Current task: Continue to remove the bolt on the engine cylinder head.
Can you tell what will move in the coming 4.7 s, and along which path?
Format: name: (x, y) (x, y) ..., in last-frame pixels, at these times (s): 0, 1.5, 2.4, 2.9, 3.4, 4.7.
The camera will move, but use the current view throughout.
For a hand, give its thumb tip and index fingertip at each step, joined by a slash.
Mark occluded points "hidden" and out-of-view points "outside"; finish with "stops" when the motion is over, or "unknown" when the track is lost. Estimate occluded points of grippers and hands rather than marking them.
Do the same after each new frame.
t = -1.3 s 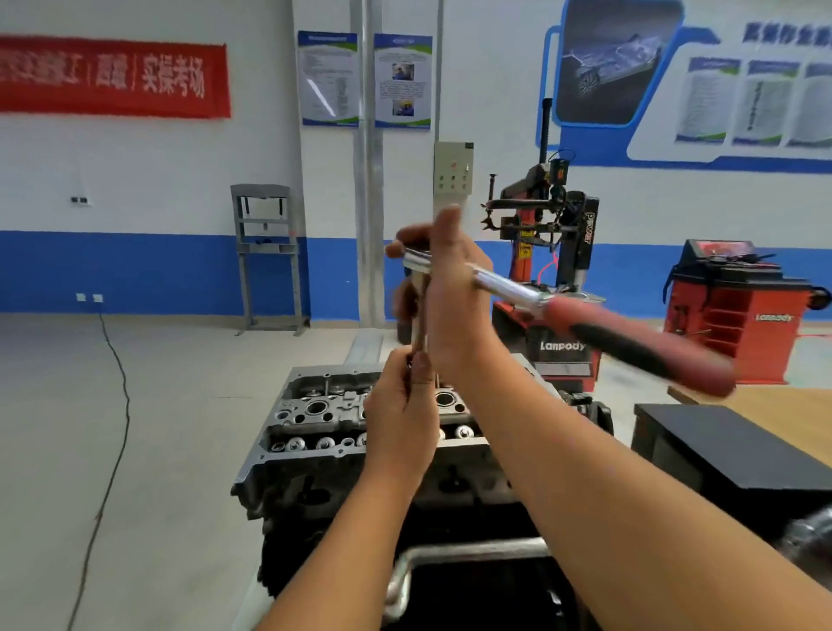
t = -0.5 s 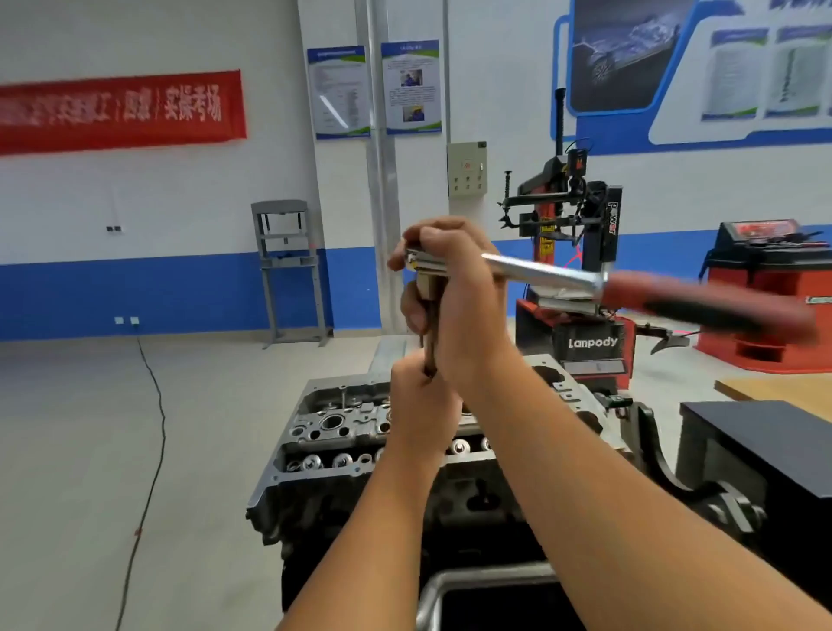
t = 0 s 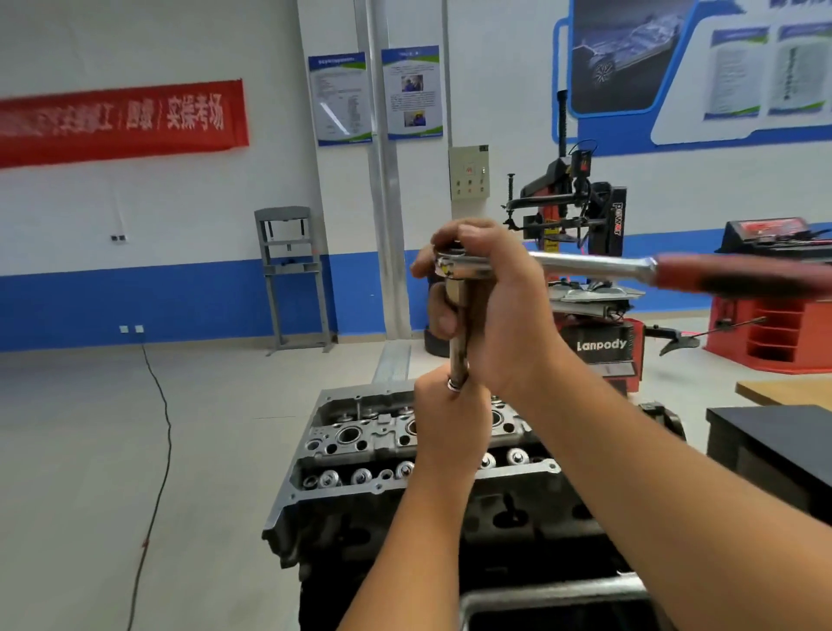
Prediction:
ratchet wrench with red handle and extension bit: (553, 264) (544, 253) (553, 236) (552, 240) (514, 236) (556, 247)
left hand: (483, 372)/(470, 406) (473, 387)/(469, 405) (486, 362)/(479, 373) (484, 361)/(469, 385) (475, 360)/(462, 380) (455, 355)/(481, 384)
right hand: (455, 243)/(446, 250) (452, 235)/(429, 248) (462, 234)/(442, 244) (456, 238)/(444, 244) (410, 241)/(404, 249) (463, 240)/(440, 236)

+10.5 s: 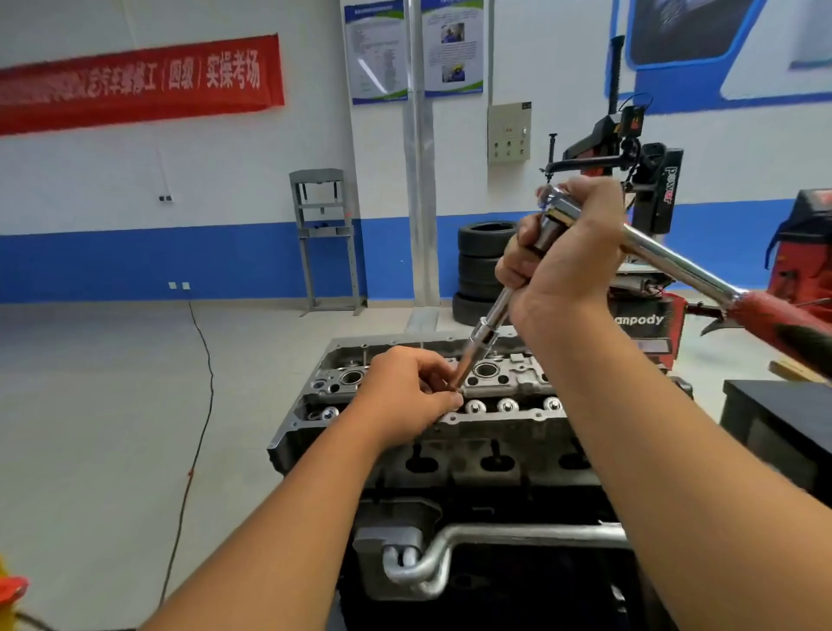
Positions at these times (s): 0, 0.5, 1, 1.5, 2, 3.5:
ratchet wrench with red handle and extension bit: (637, 243) (516, 168) (514, 167) (512, 189) (533, 183) (517, 174)
left hand: (461, 400)/(465, 385) (468, 391)/(454, 389) (458, 392)/(452, 395) (453, 318)/(470, 327) (465, 299)/(478, 324) (449, 305)/(475, 310)
right hand: (559, 188)/(543, 209) (428, 169)/(404, 195) (422, 179)/(381, 201) (420, 185)/(393, 199) (438, 173)/(418, 185) (417, 165)/(401, 190)

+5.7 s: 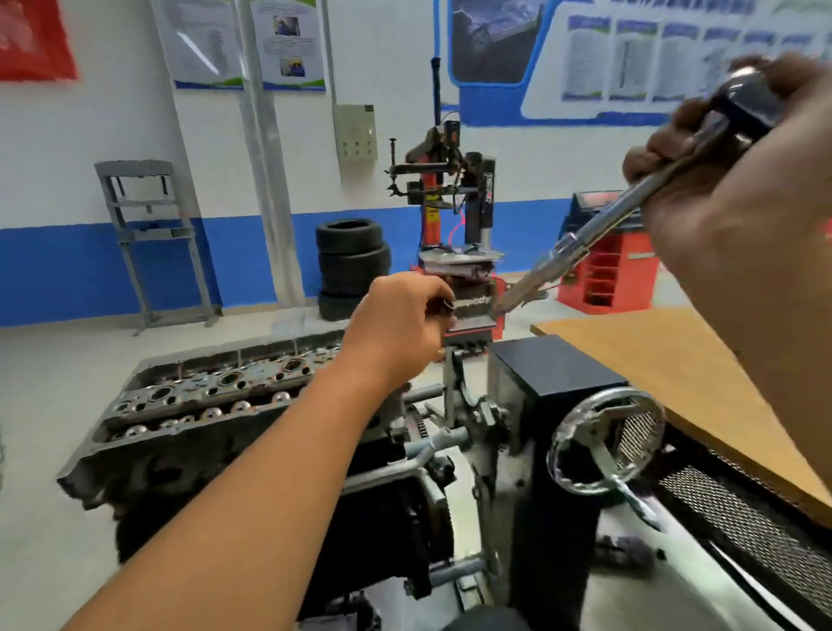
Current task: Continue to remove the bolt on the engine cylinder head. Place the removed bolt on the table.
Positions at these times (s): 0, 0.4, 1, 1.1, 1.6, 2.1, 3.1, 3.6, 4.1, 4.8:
ratchet wrench with red handle and extension bit: hidden hidden hidden hidden hidden hidden hidden (339, 311) (168, 232) (175, 255)

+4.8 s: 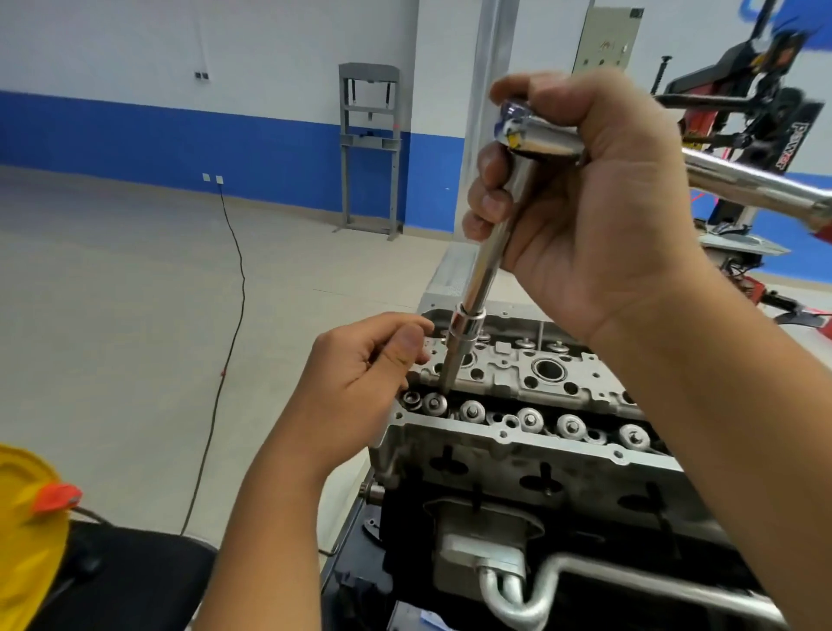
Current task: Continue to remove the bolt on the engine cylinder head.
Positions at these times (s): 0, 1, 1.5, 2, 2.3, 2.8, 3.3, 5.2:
ratchet wrench with red handle and extension bit: (689, 168) (546, 167) (523, 160) (533, 157) (533, 183) (560, 204) (545, 162) hidden
left hand: (421, 326)/(441, 330) (417, 331)/(413, 304) (395, 296)/(419, 309) (413, 268)/(434, 297) (436, 277)/(446, 311) (460, 118)/(454, 227) (418, 97)/(450, 220) unknown
right hand: (524, 112)/(491, 116) (385, 150)/(350, 136) (366, 147)/(327, 149) (396, 143)/(398, 251) (534, 172)/(571, 167) (584, 299)/(674, 272) (529, 137)/(665, 224) unknown

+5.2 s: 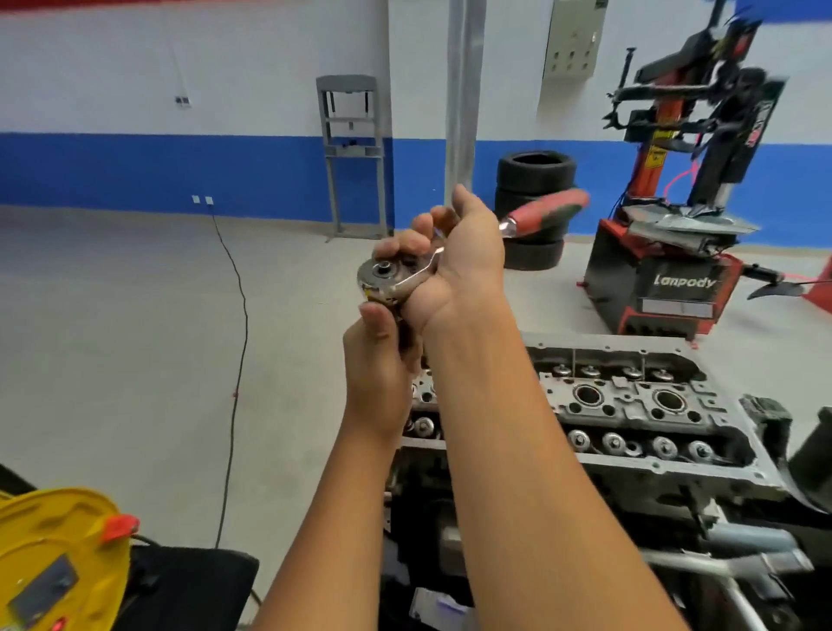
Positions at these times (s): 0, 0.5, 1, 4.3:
ratchet wrench with red handle and extension bit: hidden (463, 256) (436, 245) hidden

